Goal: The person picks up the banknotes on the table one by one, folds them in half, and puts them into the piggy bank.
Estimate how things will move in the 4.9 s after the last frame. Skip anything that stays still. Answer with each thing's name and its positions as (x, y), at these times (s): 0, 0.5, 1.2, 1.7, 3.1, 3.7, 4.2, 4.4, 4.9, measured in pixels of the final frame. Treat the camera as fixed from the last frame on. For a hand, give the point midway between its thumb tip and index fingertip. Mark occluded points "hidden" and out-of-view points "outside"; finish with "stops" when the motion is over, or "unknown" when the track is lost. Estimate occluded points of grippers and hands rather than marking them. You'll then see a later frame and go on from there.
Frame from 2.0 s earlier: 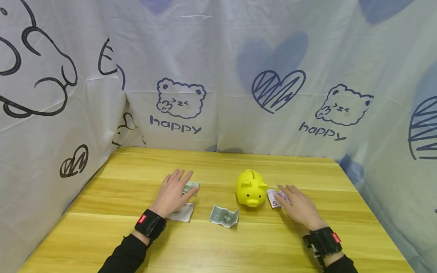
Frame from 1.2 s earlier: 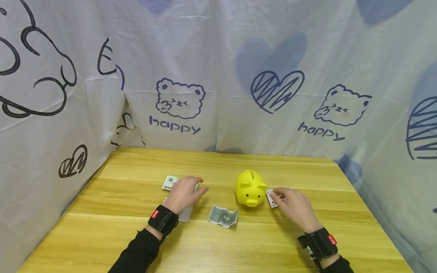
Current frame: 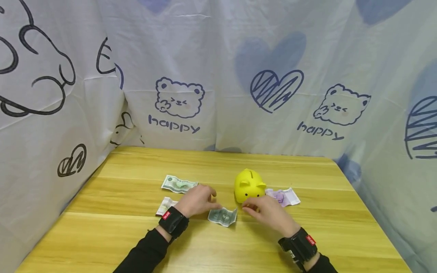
dark gray-green banknote: (223, 217) (224, 217) (226, 215) (227, 210) (227, 199) (227, 194) stops
left hand: (218, 200) (218, 206) (220, 206) (220, 203) (221, 193) (221, 189) (222, 188) (223, 188) (227, 190)
right hand: (240, 205) (231, 210) (231, 210) (232, 204) (232, 193) stops

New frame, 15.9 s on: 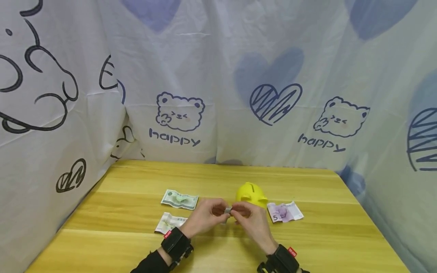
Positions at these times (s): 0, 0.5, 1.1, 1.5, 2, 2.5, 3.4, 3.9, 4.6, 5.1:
dark gray-green banknote: (228, 211) (228, 212) (228, 213) (229, 214) (230, 214) (231, 212) (233, 209) (234, 205) (235, 206) (238, 208)

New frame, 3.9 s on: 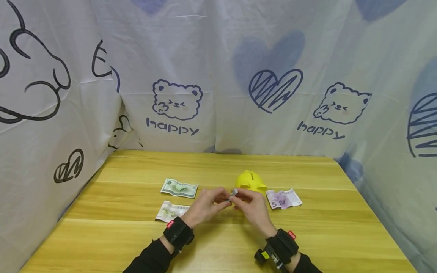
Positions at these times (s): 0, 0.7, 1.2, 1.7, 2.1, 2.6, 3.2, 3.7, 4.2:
dark gray-green banknote: (233, 194) (234, 195) (238, 197) (240, 194) (242, 194) (252, 192) (264, 184) (271, 180) (271, 179)
left hand: (229, 199) (232, 200) (233, 199) (234, 196) (234, 195) (235, 185) (238, 180) (246, 178) (248, 177)
right hand: (228, 192) (229, 194) (232, 196) (236, 193) (236, 193) (246, 191) (258, 182) (265, 178) (265, 176)

